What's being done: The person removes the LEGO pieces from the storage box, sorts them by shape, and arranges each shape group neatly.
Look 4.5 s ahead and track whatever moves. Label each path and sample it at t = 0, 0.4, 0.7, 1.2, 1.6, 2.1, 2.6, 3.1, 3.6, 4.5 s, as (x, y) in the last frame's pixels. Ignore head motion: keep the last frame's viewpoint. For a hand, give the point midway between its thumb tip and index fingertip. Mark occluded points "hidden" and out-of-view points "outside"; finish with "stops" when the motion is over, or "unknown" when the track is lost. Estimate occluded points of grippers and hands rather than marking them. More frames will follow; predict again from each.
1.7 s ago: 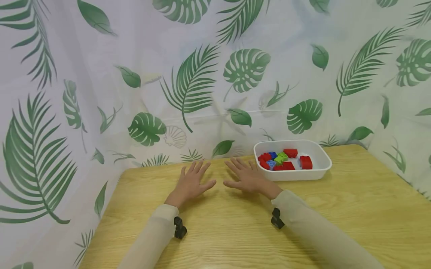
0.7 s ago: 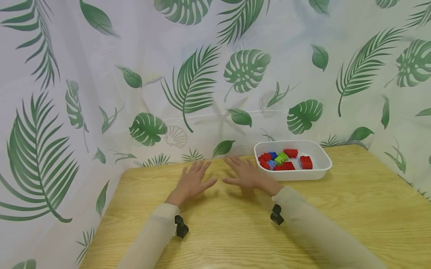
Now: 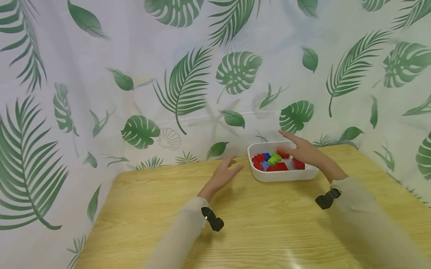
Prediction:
white plastic storage box: (284, 161) (284, 161) (284, 161) (285, 161) (281, 162) (259, 166) (236, 169) (221, 171) (216, 172) (216, 172)
left hand: (244, 157) (250, 158) (251, 159) (255, 160) (252, 160) (232, 165) (211, 170) (196, 172) (190, 169) (191, 168)
right hand: (278, 139) (306, 140) (316, 147) (315, 151) (310, 152) (290, 154) (269, 157) (256, 158) (251, 159) (241, 161)

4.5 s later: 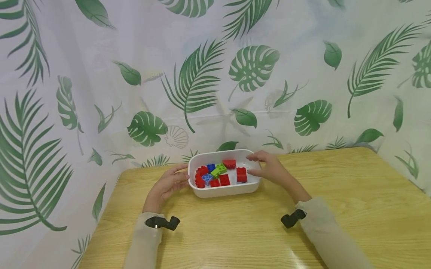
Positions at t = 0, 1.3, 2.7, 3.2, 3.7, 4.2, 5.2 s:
tall red LEGO brick: (242, 175) (242, 174) (241, 166) (225, 174) (206, 203) (204, 215) (202, 216)
right hand: (251, 162) (243, 171) (242, 165) (227, 172) (209, 199) (207, 210) (206, 210)

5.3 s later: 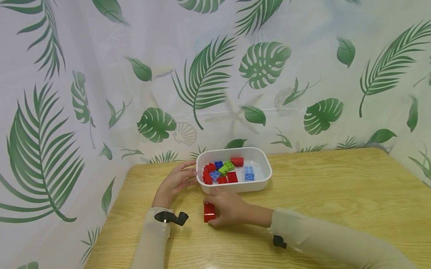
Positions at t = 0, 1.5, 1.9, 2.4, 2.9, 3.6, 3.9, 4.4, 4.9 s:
red LEGO brick: (237, 161) (237, 161) (238, 162) (238, 163) (242, 163) (240, 159) (234, 160) (225, 184) (225, 204)
right hand: (213, 207) (240, 163) (240, 163) (240, 162) (244, 158) (243, 159) (239, 160) (232, 181) (229, 199)

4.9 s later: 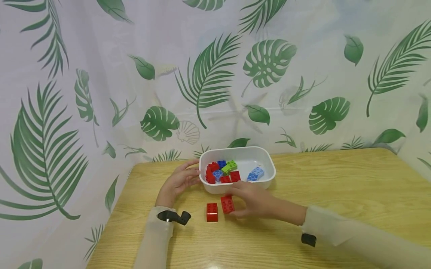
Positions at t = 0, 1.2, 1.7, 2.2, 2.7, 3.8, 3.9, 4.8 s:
red LEGO brick: (228, 204) (226, 212) stops
right hand: (232, 199) (231, 206) (231, 206) (230, 206) (229, 206) (220, 167) (220, 165) (217, 164)

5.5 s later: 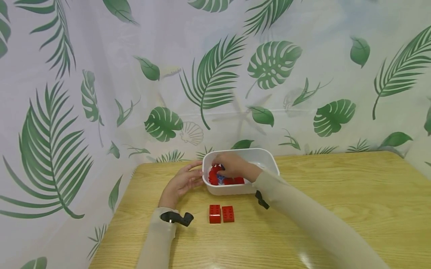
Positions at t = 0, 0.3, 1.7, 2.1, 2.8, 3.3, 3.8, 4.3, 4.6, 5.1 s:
red LEGO brick: (216, 170) (217, 169) (226, 175) (234, 188) (244, 211) (243, 213) stops
right hand: (221, 167) (221, 168) (231, 174) (240, 191) (246, 207) (245, 209) (243, 210) (242, 211) (241, 210) (236, 198)

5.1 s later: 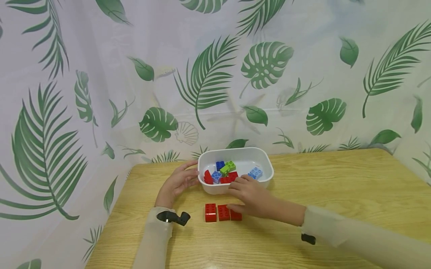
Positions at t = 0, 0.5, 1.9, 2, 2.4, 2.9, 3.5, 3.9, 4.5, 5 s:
red LEGO brick: (208, 178) (208, 178) (208, 176) (207, 176) (208, 175) (210, 171) (222, 176) (239, 186) (249, 203) (249, 208)
right hand: (232, 196) (221, 176) (212, 173) (212, 173) (212, 173) (215, 168) (227, 174) (243, 183) (252, 198) (252, 199)

